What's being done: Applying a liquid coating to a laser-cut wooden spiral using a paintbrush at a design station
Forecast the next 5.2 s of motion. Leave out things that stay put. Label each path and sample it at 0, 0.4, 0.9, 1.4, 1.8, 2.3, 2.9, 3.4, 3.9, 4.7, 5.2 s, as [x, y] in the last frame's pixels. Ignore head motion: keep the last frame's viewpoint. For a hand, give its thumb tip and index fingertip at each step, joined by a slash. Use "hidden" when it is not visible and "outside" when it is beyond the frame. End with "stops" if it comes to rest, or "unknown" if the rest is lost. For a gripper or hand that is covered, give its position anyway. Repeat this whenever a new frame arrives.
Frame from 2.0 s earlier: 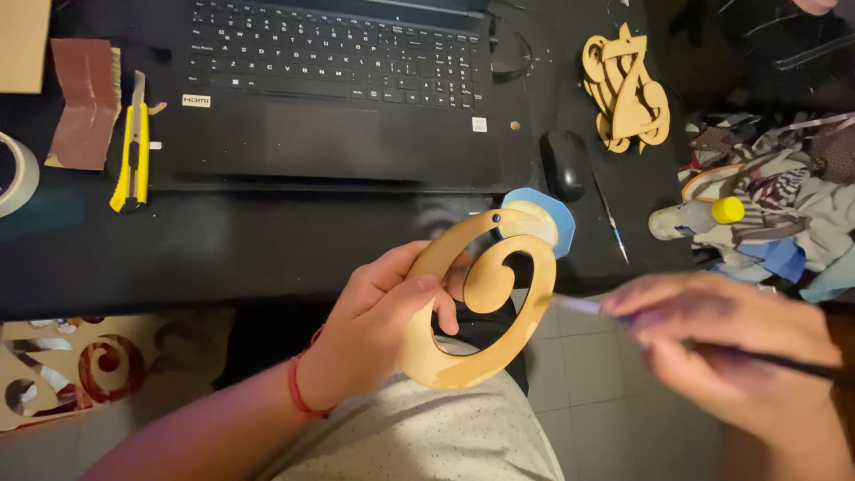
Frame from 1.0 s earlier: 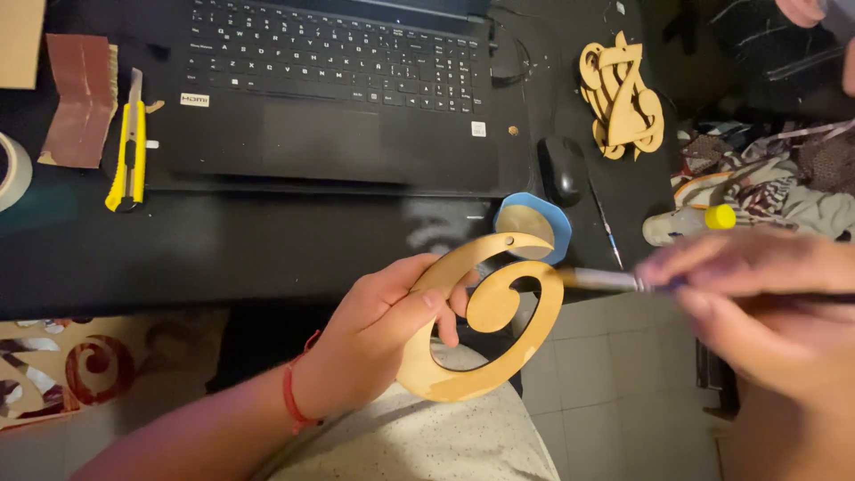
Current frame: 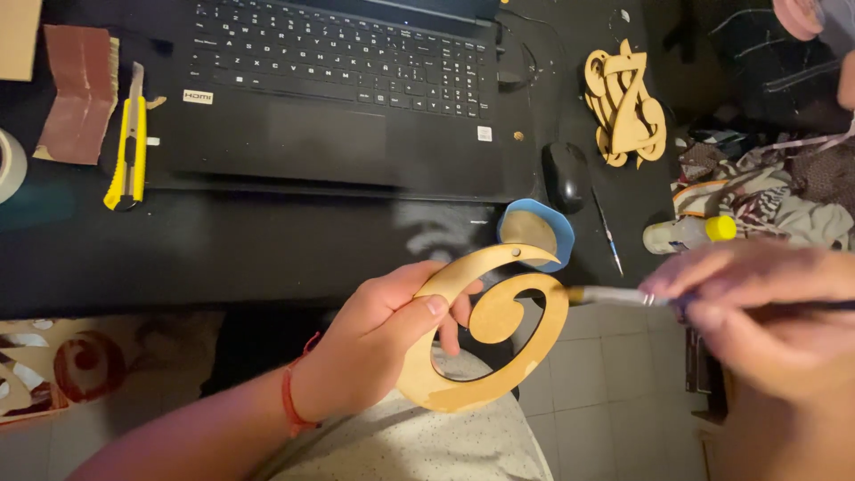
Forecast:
wooden spiral cutout: [494, 321] [495, 321] [498, 318] [497, 312] [492, 301] [498, 302] [490, 300] [492, 277] [486, 275] [493, 268] [491, 263]
black-handled flat paintbrush: [715, 306] [689, 311] [699, 293] [713, 316] [708, 329] [645, 379] [671, 371] [631, 410] [627, 418] [540, 425] [599, 403]
left hand: [440, 298]/[467, 322] [439, 299]/[480, 305] [443, 299]/[481, 310] [444, 295]/[468, 322] [437, 293]/[462, 316] [456, 299]/[481, 311] [443, 294]/[475, 304] [444, 272]/[465, 283] [433, 269]/[461, 242] stops
right hand: [699, 313]/[701, 303] [647, 318]/[657, 305] [651, 304]/[658, 290] [699, 317]/[719, 307] [693, 340]/[719, 319] [590, 341]/[615, 339] [636, 364]/[648, 339] [595, 390]/[612, 392] [600, 413]/[610, 402] [530, 424]/[522, 409] [590, 390]/[591, 399]

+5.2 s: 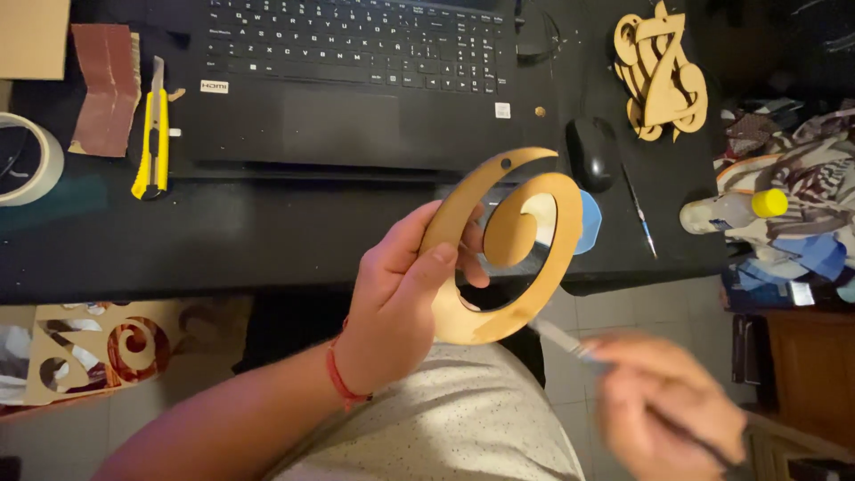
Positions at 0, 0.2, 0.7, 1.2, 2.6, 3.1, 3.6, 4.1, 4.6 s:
wooden spiral cutout: [508, 240] [504, 235] [493, 230] [494, 235] [488, 213] [436, 198] [446, 199] [448, 194] [467, 191]
black-handled flat paintbrush: [628, 386] [594, 412] [599, 416] [608, 416] [535, 381] [712, 260] [678, 230] [677, 245] [686, 256]
left hand: [447, 249]/[476, 214] [443, 240]/[474, 204] [430, 237]/[463, 204] [426, 244]/[459, 204] [424, 234]/[449, 188] [375, 218]/[394, 198] [406, 238]/[418, 212] [423, 243]/[425, 215] [443, 243]/[448, 219]
right hand: [617, 374]/[618, 383] [575, 413]/[563, 390] [598, 419]/[583, 398] [613, 433]/[622, 418] [532, 388]/[540, 378] [697, 246]/[689, 250] [630, 218]/[633, 218] [631, 230]/[638, 234] [711, 247]/[703, 260]

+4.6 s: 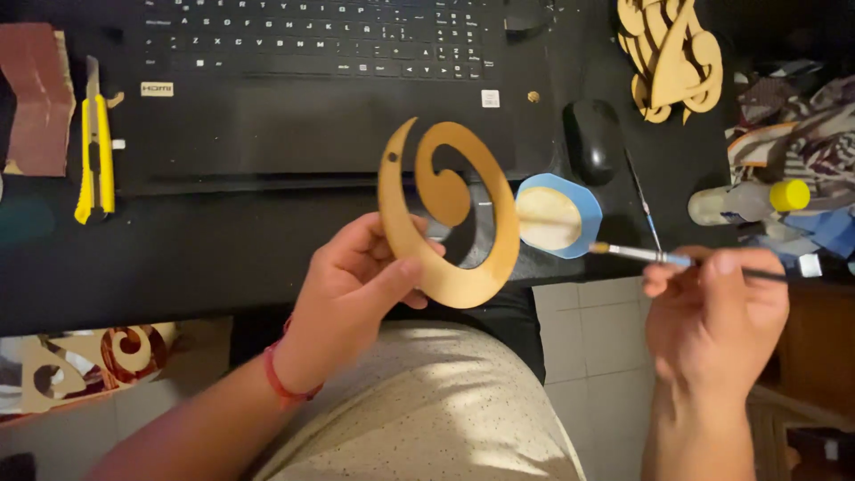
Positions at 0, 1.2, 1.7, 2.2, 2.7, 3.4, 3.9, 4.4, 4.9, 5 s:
wooden spiral cutout: [446, 199] [461, 200] [463, 201] [460, 200] [459, 202] [461, 211] [471, 214] [451, 214] [452, 232] [456, 237]
black-handled flat paintbrush: [695, 263] [644, 363] [643, 371] [640, 386] [709, 380] [690, 401] [703, 367] [620, 393] [654, 369] [661, 367]
left hand: [420, 261]/[427, 231] [436, 271]/[442, 238] [435, 272]/[442, 241] [433, 270]/[441, 238] [433, 269]/[440, 251] [433, 282]/[441, 249] [440, 285]/[449, 262] [447, 284]/[460, 259] [468, 281]/[474, 278] [465, 285]/[499, 274]
right hand: [723, 256]/[714, 266] [629, 367]/[666, 369] [619, 349]/[619, 354] [615, 361]/[636, 370] [684, 359]/[696, 361] [649, 387]/[650, 387] [693, 339]/[689, 348] [597, 379]/[619, 370] [637, 349]/[660, 356] [642, 350]/[664, 353]

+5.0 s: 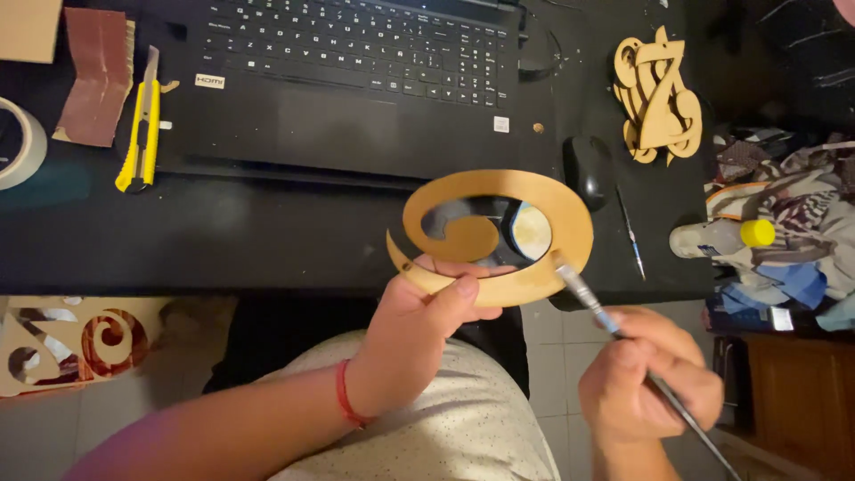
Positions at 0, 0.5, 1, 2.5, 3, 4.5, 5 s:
wooden spiral cutout: [469, 238] [471, 238] [462, 245] [466, 267] [497, 276] [477, 258] [476, 252]
black-handled flat paintbrush: [644, 366] [624, 384] [666, 384] [621, 400] [599, 400] [682, 389] [672, 373]
left hand: [474, 280]/[504, 275] [477, 287]/[497, 273] [473, 296]/[486, 292] [463, 300]/[475, 269] [467, 297]/[471, 272] [468, 313]/[478, 302] [470, 306]/[483, 301]
right hand: [628, 349]/[646, 355] [606, 365]/[602, 365] [648, 356]/[635, 376] [621, 425]/[617, 381] [602, 401]/[591, 392] [670, 388]/[659, 388] [652, 333]/[659, 362]

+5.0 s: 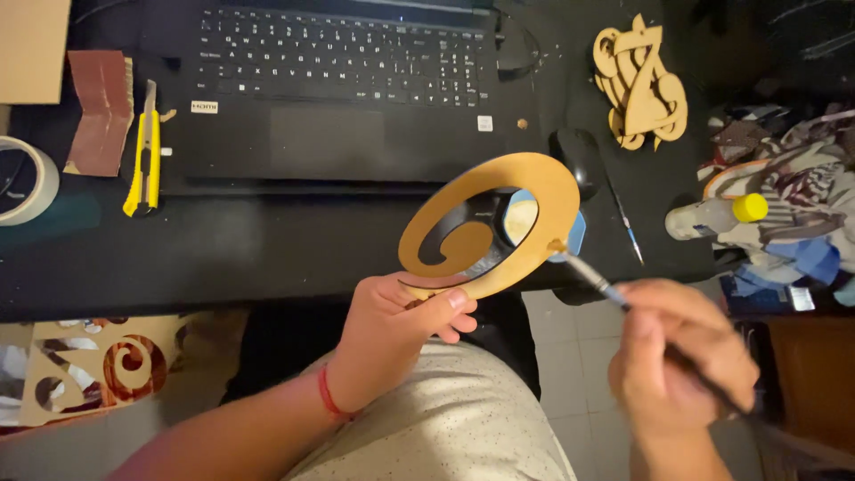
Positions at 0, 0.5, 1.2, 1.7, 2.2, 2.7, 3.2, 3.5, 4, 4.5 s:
wooden spiral cutout: [466, 243] [467, 240] [469, 244] [468, 243] [461, 233] [452, 231] [410, 263] [401, 250] [435, 254] [435, 254]
black-handled flat paintbrush: [664, 346] [602, 382] [565, 383] [659, 324] [628, 369] [626, 366] [689, 329] [662, 352] [677, 349] [647, 244]
left hand: [463, 296]/[478, 291] [459, 291]/[473, 287] [463, 294]/[476, 285] [458, 295]/[470, 285] [451, 285]/[466, 276] [443, 285]/[460, 278] [381, 241]/[359, 271] [433, 210]/[380, 211] [519, 207]/[463, 192] [389, 293]/[378, 275]
right hand: [641, 308]/[652, 337] [571, 355]/[589, 370] [542, 364]/[558, 383] [637, 276]/[632, 300] [603, 326]/[605, 356] [605, 321]/[628, 369] [725, 344]/[683, 324] [693, 354]/[689, 365] [694, 349]/[692, 362] [648, 242]/[659, 239]

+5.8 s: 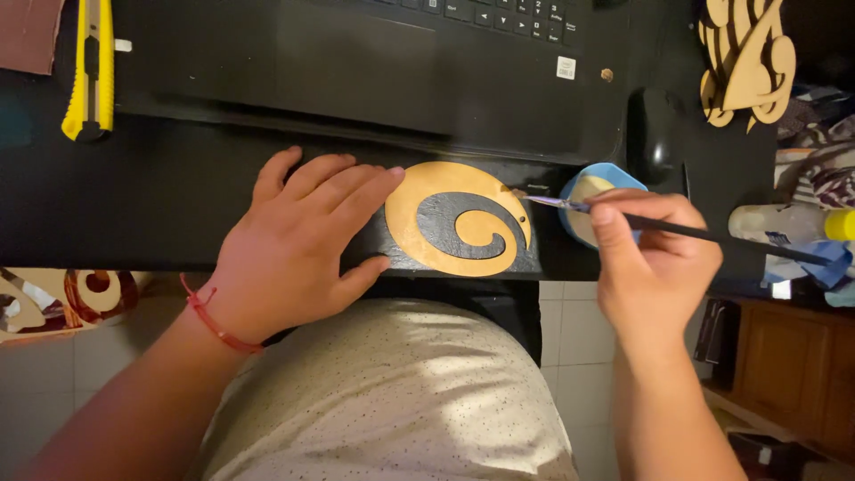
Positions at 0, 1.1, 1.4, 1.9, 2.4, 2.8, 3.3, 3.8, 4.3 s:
wooden spiral cutout: [474, 227] [474, 227] [479, 229] [460, 255] [434, 258] [412, 250] [426, 301] [440, 309] [449, 313]
black-handled flat paintbrush: [668, 227] [681, 245] [685, 281] [624, 294] [555, 266] [531, 272] [644, 335] [635, 354] [565, 389]
left hand: [383, 262]/[396, 177] [441, 312]/[446, 228] [469, 297]/[474, 215] [420, 325]/[423, 256] [394, 312]/[407, 288] [391, 292]/[408, 267] [391, 358]/[414, 333] [405, 360]/[423, 341] [408, 367]/[427, 349]
right hand: [601, 203]/[612, 215] [661, 223]/[674, 240] [668, 263]/[673, 275] [616, 283]/[617, 288] [572, 262]/[565, 276] [554, 267]/[556, 278] [642, 340]/[656, 326] [631, 349]/[646, 347] [537, 377]/[553, 364]

